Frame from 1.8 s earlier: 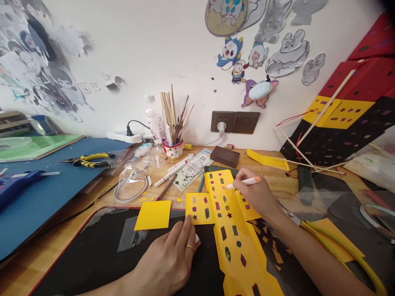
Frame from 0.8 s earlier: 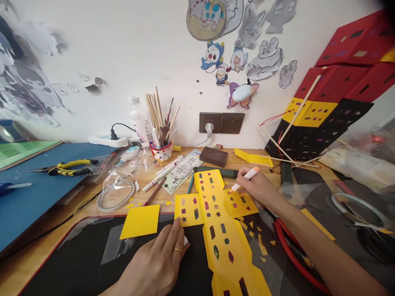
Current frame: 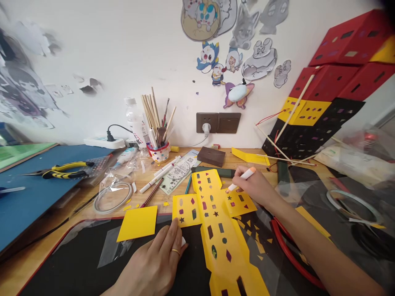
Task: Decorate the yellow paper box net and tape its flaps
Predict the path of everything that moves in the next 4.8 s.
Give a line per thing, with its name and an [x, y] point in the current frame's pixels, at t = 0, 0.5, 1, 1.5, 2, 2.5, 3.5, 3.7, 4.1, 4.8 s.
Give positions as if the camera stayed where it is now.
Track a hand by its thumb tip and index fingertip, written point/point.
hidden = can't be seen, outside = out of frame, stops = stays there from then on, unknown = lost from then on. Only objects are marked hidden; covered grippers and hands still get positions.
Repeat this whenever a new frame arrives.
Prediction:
white marker with orange tip: [241, 179] [241, 179] [241, 179] [242, 179] [241, 179] [242, 180] [250, 177] stops
right hand: [235, 179]/[238, 183] [235, 179]/[239, 183] [235, 178]/[239, 183] [235, 178]/[239, 183] [235, 179]/[239, 184] [235, 179]/[240, 184] [243, 177]/[247, 180] stops

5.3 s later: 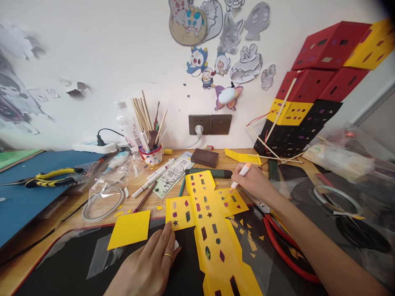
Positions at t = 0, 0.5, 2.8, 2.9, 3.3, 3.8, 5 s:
white marker with orange tip: [241, 176] [241, 177] [273, 269] [271, 270] outside outside outside
white marker cap: [177, 245] [177, 245] hidden hidden outside stops
right hand: [235, 176]/[239, 180] [235, 177]/[239, 181] [248, 264]/[264, 273] [247, 269]/[264, 276] [255, 295]/outside outside outside

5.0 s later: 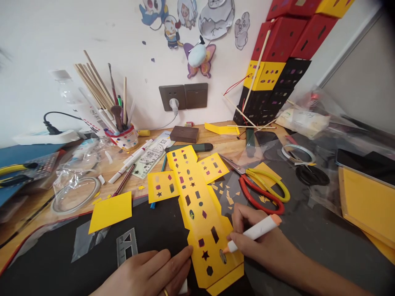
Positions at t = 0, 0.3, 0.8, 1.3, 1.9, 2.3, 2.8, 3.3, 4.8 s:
white marker with orange tip: [253, 234] [254, 235] [252, 236] [248, 255] [246, 258] [246, 256] [246, 257] [245, 257] [248, 260]
left hand: [181, 286]/[193, 259] [182, 282]/[194, 258] [180, 283]/[193, 258] [183, 285]/[188, 268] [185, 287]/[191, 265] stops
right hand: [232, 237]/[245, 238] [232, 235]/[245, 236] [231, 240]/[244, 239] [224, 260]/[236, 261] [226, 260]/[236, 262] [225, 261]/[236, 261] [223, 261]/[234, 261] [224, 262]/[234, 262] [228, 263]/[238, 264]

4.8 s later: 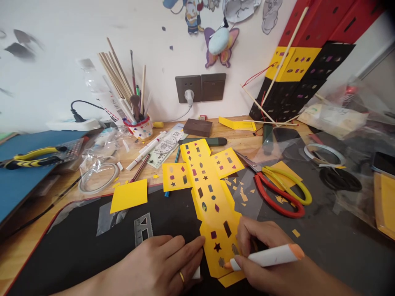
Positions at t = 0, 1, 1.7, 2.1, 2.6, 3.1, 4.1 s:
white marker with orange tip: [264, 258] [278, 213] [240, 180] [238, 186] stops
white marker cap: [197, 273] [196, 268] [192, 250] [190, 241] stops
left hand: [198, 274]/[205, 253] [193, 264]/[203, 249] unknown
right hand: [242, 258]/[253, 261] [254, 205]/[264, 218] [220, 177]/[231, 183] [220, 182]/[229, 187] [220, 181]/[229, 188] [219, 182]/[229, 188] [219, 185]/[230, 189]

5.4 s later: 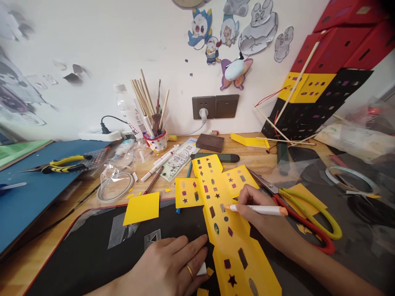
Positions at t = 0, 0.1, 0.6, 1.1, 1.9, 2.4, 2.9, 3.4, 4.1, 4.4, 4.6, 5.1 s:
white marker with orange tip: [256, 210] [256, 210] [257, 211] [257, 212] [269, 202] [244, 197] [239, 198] [240, 201] stops
white marker cap: [201, 269] [201, 269] [202, 269] [202, 269] [201, 269] [198, 259] stops
left hand: [208, 272]/[208, 249] [208, 271]/[208, 249] [208, 272]/[209, 250] [208, 272]/[208, 251] [208, 274]/[209, 250] [204, 263]/[206, 242] [205, 262]/[206, 241] [205, 265]/[206, 242] stops
right hand: [236, 203]/[248, 210] [236, 204]/[248, 210] [235, 206]/[249, 213] [235, 206]/[249, 213] [247, 191]/[254, 201] [232, 191]/[233, 198] [229, 194]/[229, 200] [229, 195]/[231, 203] [232, 193]/[234, 201] [231, 192]/[230, 199] stops

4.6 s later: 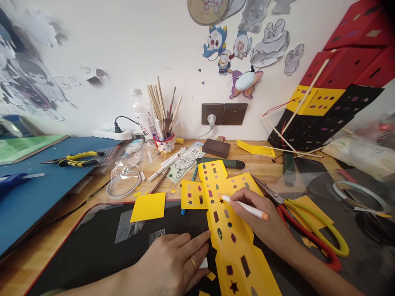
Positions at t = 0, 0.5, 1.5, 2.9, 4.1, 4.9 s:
white marker with orange tip: [244, 206] [246, 207] [253, 202] [225, 189] [228, 189] [360, 119]
right hand: [234, 200]/[235, 208] [235, 200]/[236, 206] [239, 194]/[240, 199] [218, 185]/[224, 192] [219, 184]/[227, 192] [381, 111]/[385, 136]

